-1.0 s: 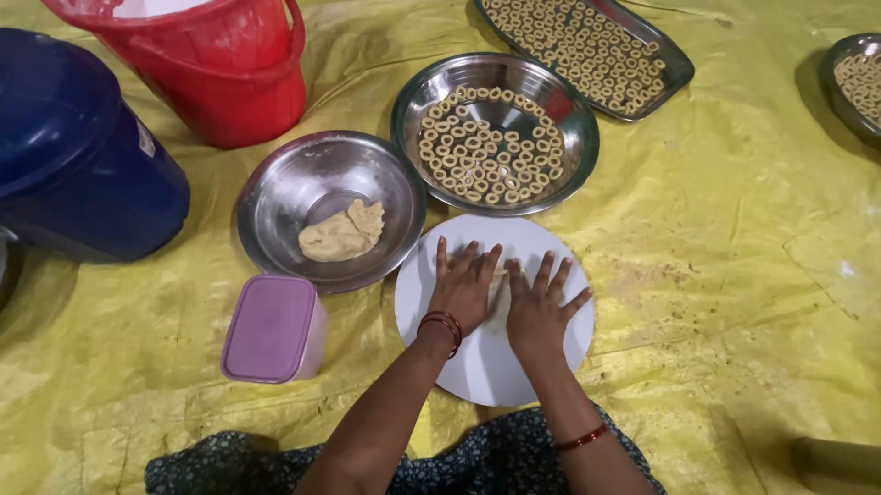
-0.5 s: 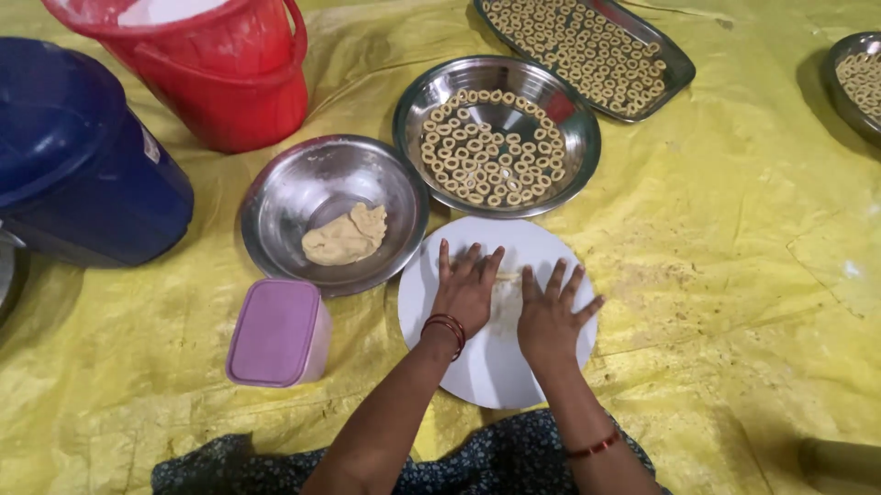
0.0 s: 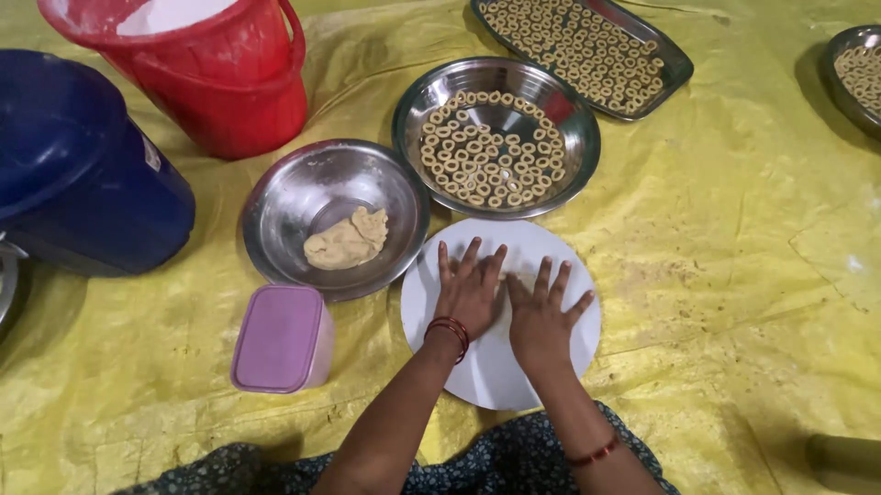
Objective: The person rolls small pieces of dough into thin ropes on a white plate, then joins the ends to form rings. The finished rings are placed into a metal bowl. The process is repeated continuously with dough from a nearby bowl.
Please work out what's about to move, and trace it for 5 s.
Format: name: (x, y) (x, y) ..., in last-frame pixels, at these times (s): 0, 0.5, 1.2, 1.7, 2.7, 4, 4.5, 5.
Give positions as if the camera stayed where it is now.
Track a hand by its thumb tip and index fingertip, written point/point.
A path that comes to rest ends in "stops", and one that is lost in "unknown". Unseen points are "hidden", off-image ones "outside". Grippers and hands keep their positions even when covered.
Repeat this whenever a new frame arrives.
left hand: (498, 283)/(501, 245) (492, 285)/(497, 244) (492, 280)/(496, 243) (487, 281)/(494, 246) (484, 282)/(492, 249) (479, 281)/(490, 262) stops
right hand: (523, 304)/(512, 274) (517, 306)/(511, 282) (514, 309)/(511, 271) (523, 318)/(520, 281) (529, 298)/(519, 263) (543, 302)/(535, 269) (557, 310)/(547, 279) (550, 311)/(546, 283)

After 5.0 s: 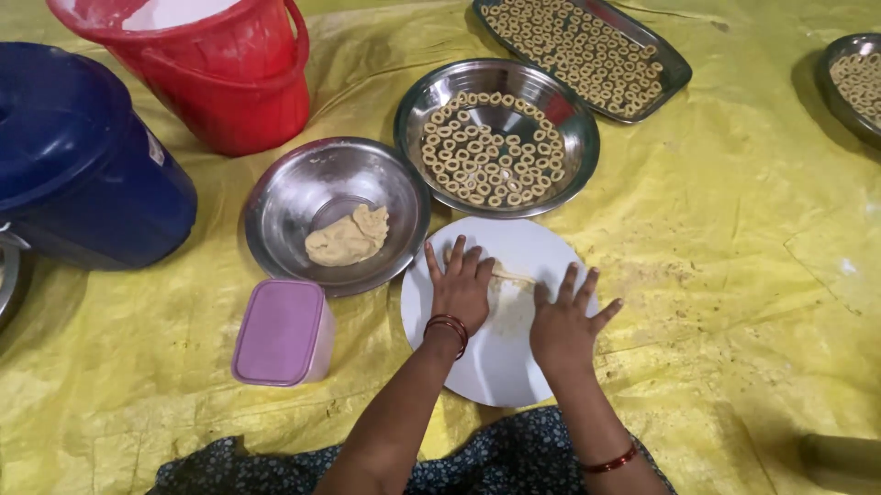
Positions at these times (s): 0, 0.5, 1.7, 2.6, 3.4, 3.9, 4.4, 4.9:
thin dough rope: (512, 276) (507, 279) (492, 273) (498, 269) (505, 271) (503, 264) (505, 270) (509, 276)
left hand: (478, 280)/(489, 261) (492, 299)/(487, 263) (487, 289)/(482, 250) (489, 288)/(491, 266) (481, 290)/(493, 264) (487, 285)/(493, 261) (475, 290)/(493, 263) (476, 287)/(494, 263)
right hand: (547, 310)/(543, 282) (567, 299)/(552, 257) (523, 303)/(506, 270) (520, 302)/(510, 271) (525, 295)/(518, 263) (519, 295)/(515, 262) (529, 304)/(526, 268) (533, 315)/(531, 280)

